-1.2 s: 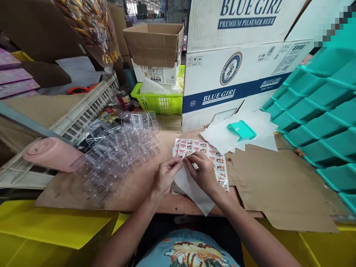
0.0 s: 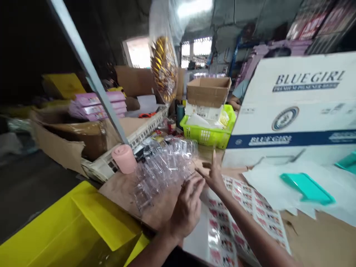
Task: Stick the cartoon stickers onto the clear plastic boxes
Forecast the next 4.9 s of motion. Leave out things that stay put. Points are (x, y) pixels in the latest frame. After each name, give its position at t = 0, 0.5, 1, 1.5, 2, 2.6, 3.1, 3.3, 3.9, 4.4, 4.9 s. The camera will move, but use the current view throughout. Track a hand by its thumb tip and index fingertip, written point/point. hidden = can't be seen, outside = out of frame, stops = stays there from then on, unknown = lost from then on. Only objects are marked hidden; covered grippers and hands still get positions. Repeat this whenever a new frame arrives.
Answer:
partly used cartoon sticker sheet: (209, 234) (209, 234) (209, 234) (209, 234) (209, 234) (209, 234) (209, 234) (209, 234) (209, 234) (213, 221) (240, 235)
clear plastic box: (192, 180) (185, 166) (190, 168) (227, 202) (237, 211) (233, 210) (233, 209) (234, 210) (241, 211) outside outside
cartoon sticker: hidden hidden hidden (249, 164) (255, 219) (239, 215) (237, 214) (238, 214) (242, 218) outside outside
left hand: (196, 194)/(207, 177) (189, 179)/(192, 169) (185, 180)/(189, 172) (225, 194)/(231, 197) (254, 227)/(248, 215) (251, 226)/(249, 220) (249, 227)/(247, 218) (237, 210)/(244, 214) (252, 219)/(257, 220) (210, 193)/(209, 189) (224, 204)/(223, 202)
right hand: (196, 165)/(210, 146) (193, 162)/(209, 152) (194, 166)/(213, 148) (230, 210)/(257, 181) outside/(268, 230) outside/(250, 223) (272, 261)/(247, 220) (268, 259)/(246, 220) (260, 239)/(263, 212) (334, 243)/outside (240, 197)/(238, 181)

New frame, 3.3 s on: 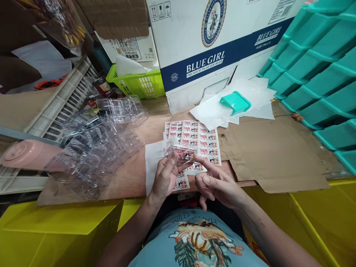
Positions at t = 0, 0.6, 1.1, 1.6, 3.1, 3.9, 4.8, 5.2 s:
partly used cartoon sticker sheet: (164, 169) (164, 169) (173, 167) (188, 170) (157, 127) stops
clear plastic box: (181, 154) (186, 152) (266, 139) stops
clear plastic box: hidden hidden hidden hidden hidden (134, 109) (175, 135) (183, 151)
cartoon sticker: (185, 155) (186, 157) (262, 144) stops
cartoon sticker: hidden hidden hidden (185, 138) (201, 116) (189, 123) (192, 110) (193, 147)
left hand: (179, 153)/(188, 153) (191, 155)/(197, 153) (166, 147)/(166, 144) (171, 153)/(174, 150) (161, 149)/(155, 130) (152, 115)/(150, 91) (180, 142)/(185, 141) (189, 154)/(185, 145)
right hand: (203, 179)/(191, 157) (200, 166)/(201, 144) (251, 140)/(267, 126) (184, 140)/(182, 125) (203, 115)/(202, 115) (193, 137)/(197, 120) (195, 144)/(203, 123) (233, 199)/(206, 148)

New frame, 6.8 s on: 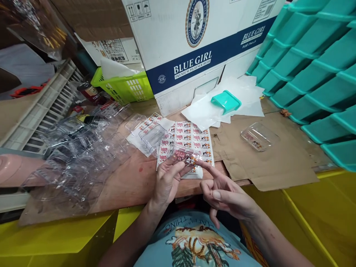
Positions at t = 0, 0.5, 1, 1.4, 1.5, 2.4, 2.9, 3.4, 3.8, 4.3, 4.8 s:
partly used cartoon sticker sheet: (149, 133) (149, 133) (149, 133) (149, 133) (149, 133) (143, 132) (183, 161) (227, 252) outside (193, 202) (203, 182)
clear plastic box: (182, 157) (185, 159) (242, 139) (266, 125) (273, 129) stops
clear plastic box: (152, 136) (152, 136) (152, 136) (152, 135) (153, 135) (145, 146) (143, 152) stops
cartoon sticker: (185, 157) (185, 159) (222, 146) (262, 133) (274, 129) stops
cartoon sticker: hidden hidden hidden hidden hidden hidden hidden hidden (229, 230) (198, 179) (230, 147)
left hand: (185, 161)/(186, 155) (183, 157)/(184, 157) (199, 166)/(197, 149) (155, 142)/(155, 126) (153, 142)/(158, 128) (143, 157)/(156, 140) (167, 173)/(159, 145) (195, 200)/(192, 182) outside/(201, 228) (195, 198)/(193, 184) (185, 164)/(185, 150)
right hand: (213, 195)/(197, 160) (202, 184)/(201, 155) (253, 147)/(261, 127) (250, 121)/(254, 113) (214, 131)/(216, 121) (165, 126)/(161, 123) (207, 183)/(198, 171) outside/(229, 241) (237, 225)/(228, 211) (197, 195)/(193, 190) (241, 146)/(237, 150)

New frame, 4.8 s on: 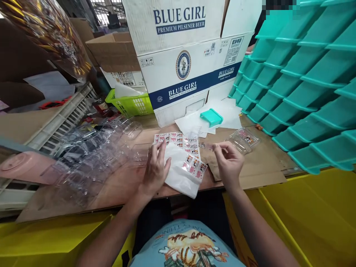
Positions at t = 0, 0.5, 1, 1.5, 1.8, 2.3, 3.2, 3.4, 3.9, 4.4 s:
clear plastic box: (141, 155) (184, 160) (189, 140) (192, 147) (178, 147) (177, 157) (176, 157) (175, 157) (179, 156) (226, 146)
cartoon sticker: (207, 147) (189, 148) (212, 103) (193, 124) (194, 135) (180, 157) (178, 157) (178, 157) (181, 155) (225, 151)
left hand: (174, 161)/(175, 150) (186, 167)/(187, 152) (192, 143)/(191, 133) (182, 143)/(189, 145) (181, 151)/(182, 143) (185, 160)/(185, 156) (184, 162)/(183, 156) (183, 162)/(183, 156) (178, 155)/(180, 158) (188, 161)/(183, 147)
right hand: (214, 145)/(212, 149) (199, 147)/(197, 146) (197, 130)/(214, 113) (197, 138)/(198, 123) (219, 151)/(202, 136) (205, 170)/(190, 155) (199, 170)/(188, 153) (197, 170)/(187, 153) (191, 169)/(192, 150) (223, 151)/(230, 137)

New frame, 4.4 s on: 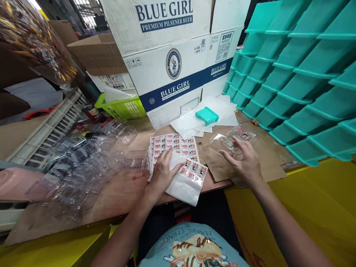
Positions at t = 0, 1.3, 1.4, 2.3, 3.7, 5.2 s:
partly used cartoon sticker sheet: (186, 179) (184, 166) (185, 167) (182, 165) stops
clear plastic box: (136, 161) (136, 161) (136, 161) (135, 160) (164, 166) (165, 169)
cartoon sticker: hidden (184, 146) (196, 141) (177, 116) (162, 166) (163, 167)
left hand: (186, 164)/(180, 149) (174, 159)/(176, 155) (172, 158)/(173, 150) (142, 163)/(138, 155) (166, 170)/(163, 166) (150, 161)/(161, 159)
right hand: (221, 152)/(228, 136) (190, 144)/(190, 148) (199, 137)/(198, 142) (184, 152)/(186, 125) (190, 194)/(176, 167) (182, 190)/(172, 168)

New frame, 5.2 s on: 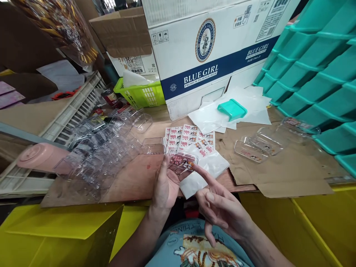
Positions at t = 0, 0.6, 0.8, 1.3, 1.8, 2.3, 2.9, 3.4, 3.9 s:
clear plastic box: (181, 164) (185, 164) (186, 164) (187, 163) (187, 164) (187, 164) (188, 163) (187, 164) (192, 164)
cartoon sticker: (183, 162) (188, 162) (177, 191) (193, 163) (192, 162) (190, 161) (193, 162) (191, 182) (196, 164)
left hand: (169, 154)/(180, 153) (177, 158)/(186, 154) (175, 156)/(184, 150) (178, 159)/(185, 154) (179, 159)/(187, 155) (178, 160)/(185, 157) (183, 160)/(185, 158) (181, 153)/(190, 154) (182, 155)/(191, 153)
right hand: (205, 192)/(193, 164) (200, 169)/(197, 166) (196, 192)/(188, 190) (206, 168)/(204, 164) (205, 167)/(203, 164) (204, 165)/(201, 162) (204, 165)/(200, 162) (201, 185)/(194, 179) (208, 167)/(207, 164)

